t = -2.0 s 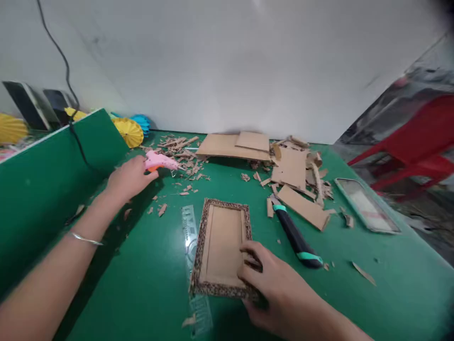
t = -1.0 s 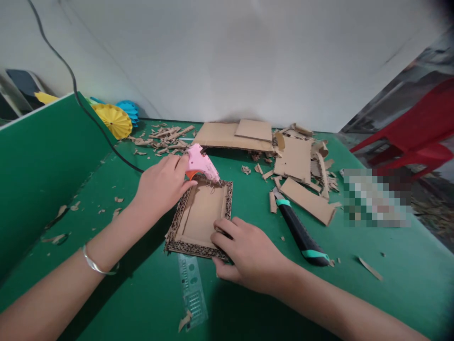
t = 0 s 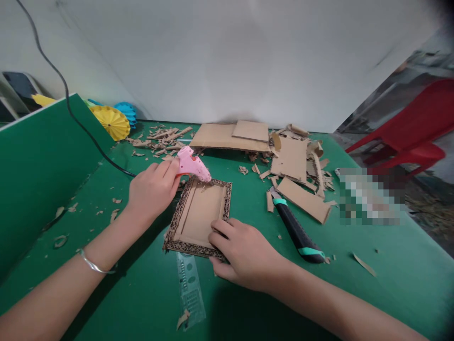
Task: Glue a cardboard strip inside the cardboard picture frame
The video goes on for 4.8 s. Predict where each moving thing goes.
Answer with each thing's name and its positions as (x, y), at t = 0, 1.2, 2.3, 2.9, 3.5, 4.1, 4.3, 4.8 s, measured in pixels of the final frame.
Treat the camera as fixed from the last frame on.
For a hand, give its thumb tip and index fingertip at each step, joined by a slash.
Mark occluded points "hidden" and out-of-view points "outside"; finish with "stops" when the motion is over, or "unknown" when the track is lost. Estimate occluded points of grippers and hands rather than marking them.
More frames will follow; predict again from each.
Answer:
pink hot glue gun: (188, 162) (188, 161) (183, 159) (184, 158) (196, 160) (150, 147) (149, 162) (148, 166)
cardboard picture frame: (200, 217) (201, 216) (202, 216) (202, 216) (202, 217) (223, 234) stops
thin cardboard strip: hidden hidden hidden hidden hidden hidden (241, 226) (228, 222)
left hand: (177, 176)/(180, 162) (179, 176)/(179, 161) (170, 171)/(175, 159) (169, 169)/(173, 158) (174, 165)/(186, 155) (149, 160)/(137, 146) (149, 170)/(139, 166) (189, 195)/(191, 191)
right hand: (214, 257)/(213, 247) (217, 258)/(214, 247) (216, 258)/(216, 248) (216, 259)/(216, 249) (215, 258)/(216, 248) (252, 249)/(239, 233) (246, 223)/(235, 229) (241, 214)/(235, 217)

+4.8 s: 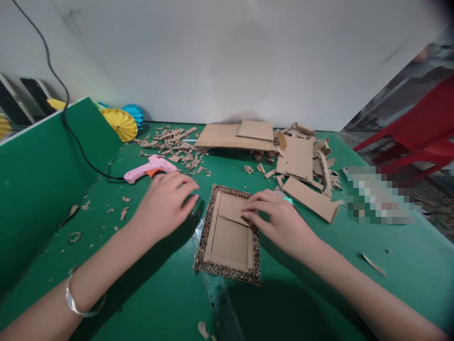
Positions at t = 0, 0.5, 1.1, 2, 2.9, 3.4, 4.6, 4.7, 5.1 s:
cardboard picture frame: (230, 232) (233, 239) (236, 257) (236, 258) (237, 257) (238, 262) (238, 266) stops
thin cardboard strip: (235, 220) (231, 222) (233, 235) (233, 215) (235, 213) (233, 217) (232, 219) stops
left hand: (197, 194)/(198, 189) (233, 229)/(231, 191) (232, 240)/(225, 207) (229, 217)/(226, 209) (226, 211)/(225, 209) (220, 220)/(225, 211) (225, 218)/(225, 215) stops
right hand: (248, 213)/(241, 215) (246, 222)/(240, 227) (243, 234)/(245, 242) (241, 215)/(244, 223) (246, 215)/(245, 206) (246, 215)/(242, 211) (244, 216)/(246, 219) stops

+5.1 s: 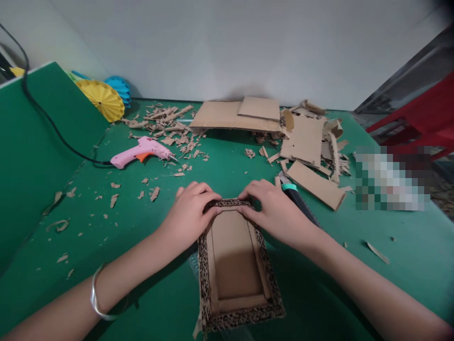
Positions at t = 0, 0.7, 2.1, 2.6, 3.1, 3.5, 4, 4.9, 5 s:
cardboard picture frame: (236, 259) (236, 257) (235, 255) (238, 252) (240, 242) stops
thin cardboard strip: (230, 208) (229, 207) (227, 206) (228, 204) (231, 198) stops
smartphone in a clear case: (388, 181) (388, 181) (388, 181) (388, 181) (389, 181) (389, 179) (407, 174) stops
left hand: (220, 208)/(223, 202) (216, 222)/(218, 215) (216, 220)/(214, 219) (216, 217)/(215, 217) (217, 212)/(218, 209) (217, 212)/(219, 208) (221, 205)/(223, 192) (225, 197)/(228, 192) (225, 197)/(228, 192)
right hand: (241, 206)/(241, 206) (244, 216)/(241, 211) (245, 216)/(238, 208) (252, 213)/(242, 208) (391, 158)/(399, 163) (380, 162)/(385, 163) (329, 183)/(323, 179) (242, 197)/(240, 191) (245, 197)/(240, 189)

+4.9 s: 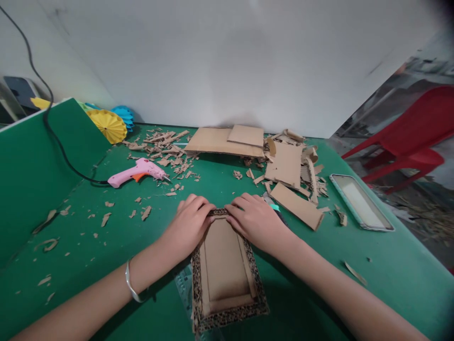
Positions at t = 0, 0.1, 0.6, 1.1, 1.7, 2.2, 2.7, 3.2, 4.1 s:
cardboard picture frame: (226, 266) (226, 266) (226, 264) (226, 264) (225, 264) (227, 267) (227, 264) (229, 262) (233, 260)
thin cardboard strip: (220, 218) (220, 218) (223, 216) (223, 215) (222, 216) (228, 220) (226, 218) (227, 216) (231, 215)
left hand: (213, 216)/(217, 211) (213, 216)/(217, 211) (215, 215)/(217, 212) (215, 216)/(217, 212) (215, 216)/(216, 212) (222, 219)/(222, 213) (222, 217)/(221, 215) (224, 215)/(222, 213) (228, 213)/(225, 210)
right hand: (228, 217)/(227, 211) (230, 217)/(227, 209) (356, 209)/(374, 201) (360, 221)/(374, 212) (363, 219)/(382, 214) (235, 223)/(234, 208) (233, 217)/(237, 216) (235, 214)/(235, 213) (239, 212)/(238, 212)

